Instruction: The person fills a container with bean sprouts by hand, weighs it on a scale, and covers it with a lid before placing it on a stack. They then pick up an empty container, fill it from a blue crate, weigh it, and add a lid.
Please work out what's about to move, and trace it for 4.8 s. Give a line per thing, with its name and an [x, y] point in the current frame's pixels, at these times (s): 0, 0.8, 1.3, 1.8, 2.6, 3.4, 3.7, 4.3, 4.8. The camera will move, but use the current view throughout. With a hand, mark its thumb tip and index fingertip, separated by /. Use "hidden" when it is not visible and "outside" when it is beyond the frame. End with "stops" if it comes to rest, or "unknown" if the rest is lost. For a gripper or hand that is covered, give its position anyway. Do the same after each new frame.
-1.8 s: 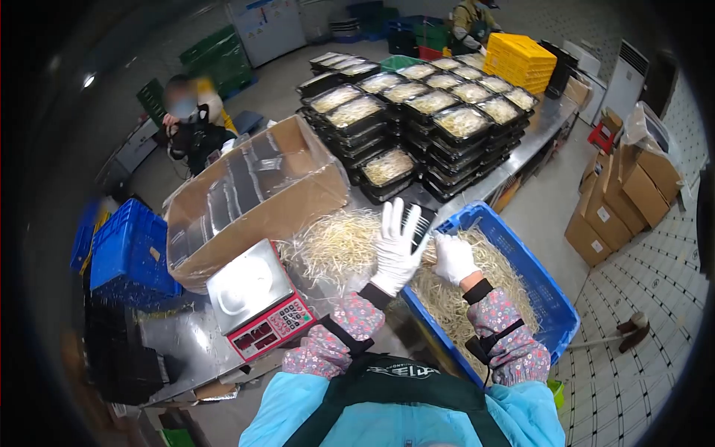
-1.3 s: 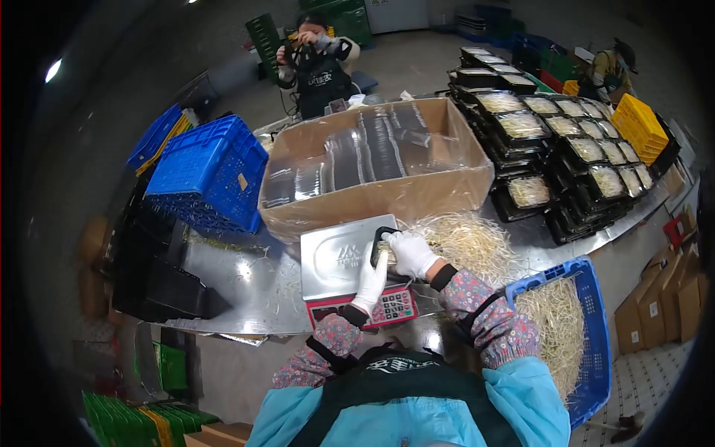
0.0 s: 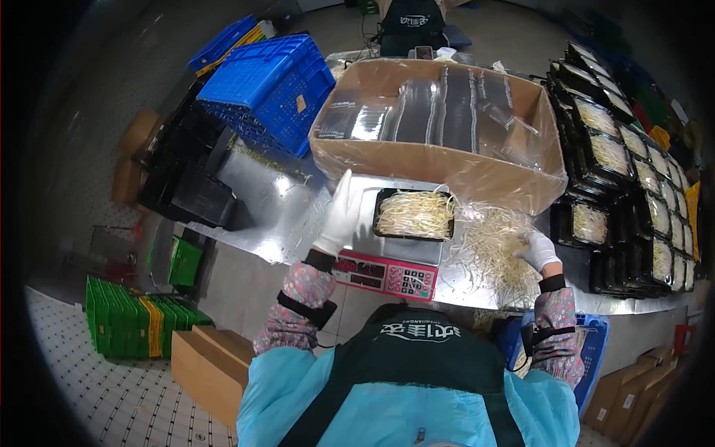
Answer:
clear plastic lid: hidden hidden hidden hidden hidden [511, 143] [392, 201] [411, 211] [413, 213]
bunch of bean sprouts: [414, 213] [414, 213] [414, 213] [421, 212] [429, 209] [406, 217] [406, 217] [411, 214] [413, 215]
left hand: [361, 193]/[349, 172] [422, 220]/[419, 195] [405, 207]/[404, 185] [419, 208]/[419, 201] [422, 210]/[422, 195] [304, 207]/[308, 196] [328, 183]/[359, 181] [382, 193]/[380, 190] [384, 198]/[384, 195]
right hand: [515, 251]/[519, 231] [455, 214]/[459, 212] [495, 225]/[501, 210] [415, 198]/[426, 189] [417, 236]/[421, 235] [524, 143]/[525, 140] [457, 208]/[441, 192] [443, 193]/[447, 187] [448, 194]/[451, 201]

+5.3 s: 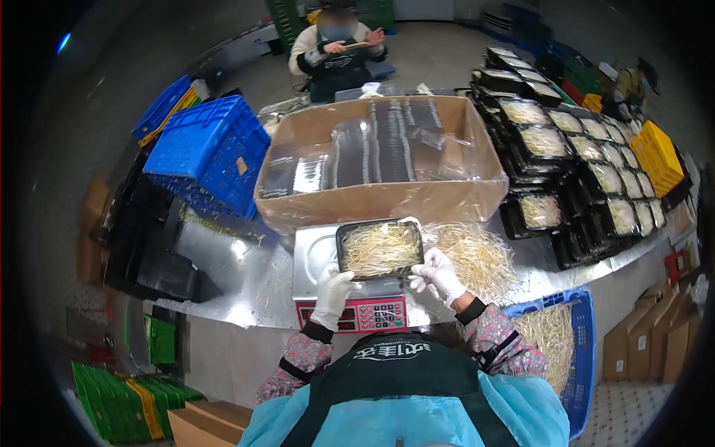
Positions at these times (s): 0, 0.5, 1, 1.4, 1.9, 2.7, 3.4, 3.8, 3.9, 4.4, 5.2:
black plastic tray: [380, 249] [506, 222] [534, 197] [533, 203] [537, 197] stops
clear plastic lid: [380, 247] [506, 220] [534, 195] [534, 201] [540, 195] stops
stack of nested black trays: [160, 272] [160, 272] [160, 272] [160, 272] [160, 272] [160, 272] [150, 276] [156, 280] [156, 280] [169, 282] [169, 290]
short stack of nested black trays: [188, 280] [188, 280] [188, 280] [188, 280] [188, 280] [188, 280] [168, 291] [172, 299] [171, 299] [175, 297] [159, 298]
bunch of bean sprouts: [380, 249] [507, 220] [534, 195] [534, 200] [540, 195] stops
left hand: [343, 277]/[340, 273] [404, 259]/[401, 239] [358, 267]/[357, 256] [346, 269]/[346, 259] [335, 262]/[310, 250] [239, 282]/[202, 282] [148, 291]/[141, 285] [151, 298]/[146, 288] [151, 299]/[147, 289] [168, 299]/[161, 291] [143, 323]/[143, 309]
right hand: [409, 272]/[417, 267] [529, 219]/[533, 217] [551, 213]/[547, 219] [536, 220]/[539, 223] [526, 200]/[535, 181] [538, 185]/[560, 175] [289, 229]/[290, 206] [194, 265]/[204, 266] [189, 265]/[200, 270] [194, 270]/[197, 282] [175, 257]/[176, 258]

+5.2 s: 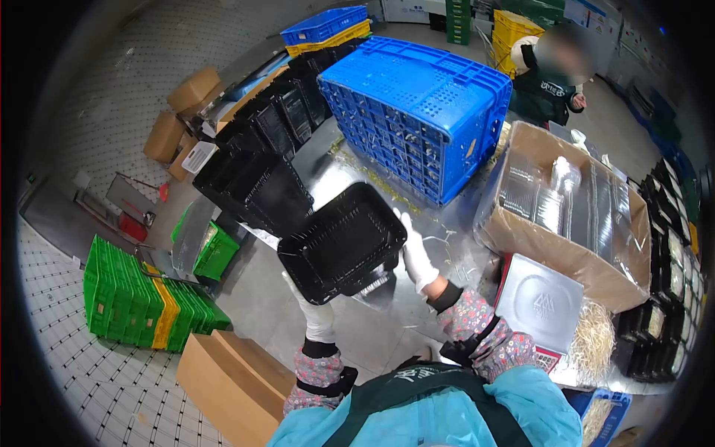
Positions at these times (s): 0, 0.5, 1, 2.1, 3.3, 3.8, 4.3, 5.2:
stack of nested black trays: [342, 242] [432, 279] [430, 295] hidden hidden hidden hidden hidden
blue crate of bean sprouts: [592, 418] [592, 418] [592, 418] outside stops
left hand: [291, 282]/[292, 255] [373, 293]/[376, 271] [434, 321]/[431, 307] [609, 360]/[613, 356] [592, 423]/[593, 422] [591, 423]/[592, 422] [620, 411]/[624, 406] [605, 429]/[613, 424]
right hand: [403, 219]/[387, 214] [478, 268]/[464, 259] [465, 292]/[459, 283] outside outside outside unknown

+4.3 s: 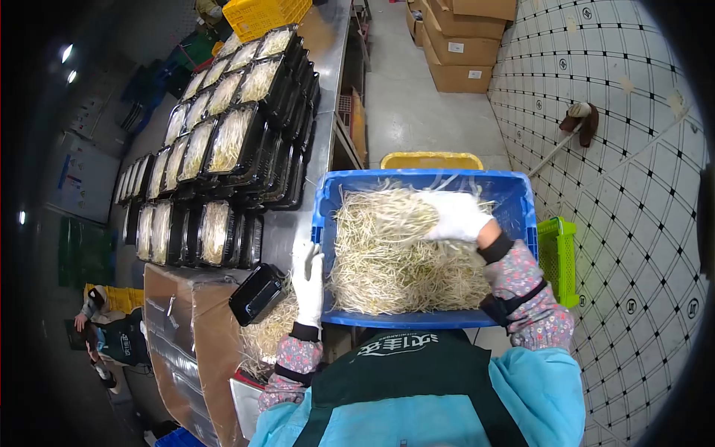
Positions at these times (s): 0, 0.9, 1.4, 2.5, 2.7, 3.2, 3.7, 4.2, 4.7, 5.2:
bunch of bean sprouts: hidden hidden hidden hidden hidden hidden [366, 286] [384, 269] [386, 252] [377, 262]
left hand: [320, 260]/[315, 247] [366, 239]/[360, 212] [367, 297]/[359, 255] [365, 291]/[370, 238] [368, 283]/[370, 239] [352, 303]/[355, 261] [353, 297]/[348, 257] [353, 293]/[347, 283] [363, 282]/[366, 252] [252, 298]/[234, 288]
right hand: [429, 239]/[421, 195] [401, 236]/[399, 215] [392, 294]/[388, 255] [389, 305]/[375, 249] [396, 283]/[384, 238] [386, 302]/[370, 259] [385, 299]/[370, 256] [426, 251]/[428, 243] [397, 262]/[408, 223] [374, 290]/[378, 235]

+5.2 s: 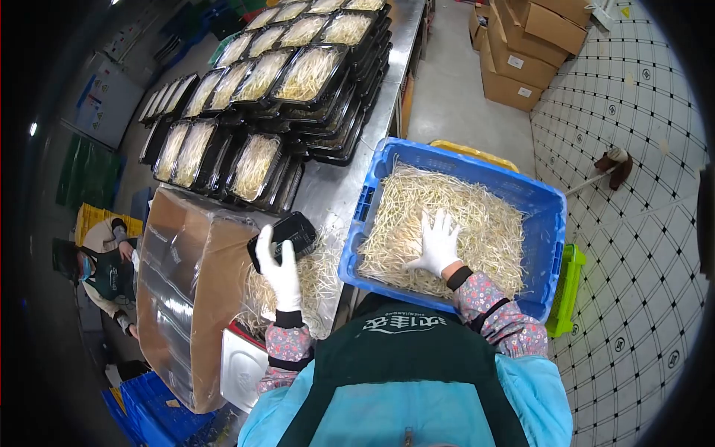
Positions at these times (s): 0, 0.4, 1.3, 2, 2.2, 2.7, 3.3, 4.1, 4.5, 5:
black plastic tray: [283, 240] [283, 240] [274, 278] [234, 370] [231, 378] [234, 374] stops
bunch of bean sprouts: [422, 237] [429, 227] [429, 219] [233, 372] [235, 362] [233, 370] stops
left hand: [289, 244]/[271, 229] [254, 260]/[241, 261] [247, 286]/[228, 282] [236, 376]/[229, 368] [230, 391]/[213, 387] [235, 380]/[220, 373] [221, 398]/[208, 392] [241, 415]/[207, 412] [242, 381]/[217, 375] [245, 390]/[207, 385]
right hand: [412, 263]/[430, 210] [418, 255]/[438, 202] [431, 240]/[433, 197] [243, 370]/[225, 364] [245, 380]/[226, 377] [251, 360]/[227, 350] [246, 295]/[251, 292] [224, 377]/[219, 374] [227, 367]/[222, 365] [243, 309]/[234, 298]

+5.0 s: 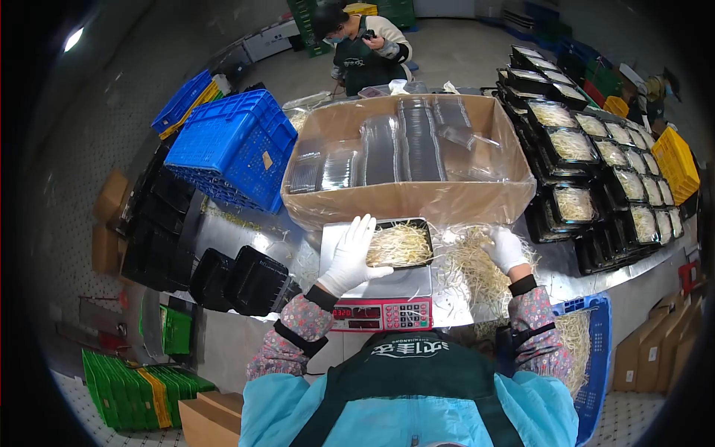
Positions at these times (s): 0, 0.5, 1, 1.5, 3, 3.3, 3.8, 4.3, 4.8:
clear plastic lid: hidden hidden hidden hidden [493, 161] [392, 226] [397, 242] stops
left hand: [389, 269]/[375, 221] [401, 259]/[393, 236] [407, 263]/[393, 233] [382, 267]/[378, 221] [356, 233]/[360, 216] [320, 208]/[350, 204] [365, 239]/[358, 220] [362, 235]/[363, 234] [367, 270]/[367, 266]
right hand: [479, 243]/[482, 229] [384, 242]/[397, 229] [434, 255]/[442, 249] [450, 231]/[453, 210] [511, 154]/[509, 152] [442, 229]/[433, 224] [426, 222]/[428, 210] [418, 221]/[421, 224] [425, 260]/[434, 257]

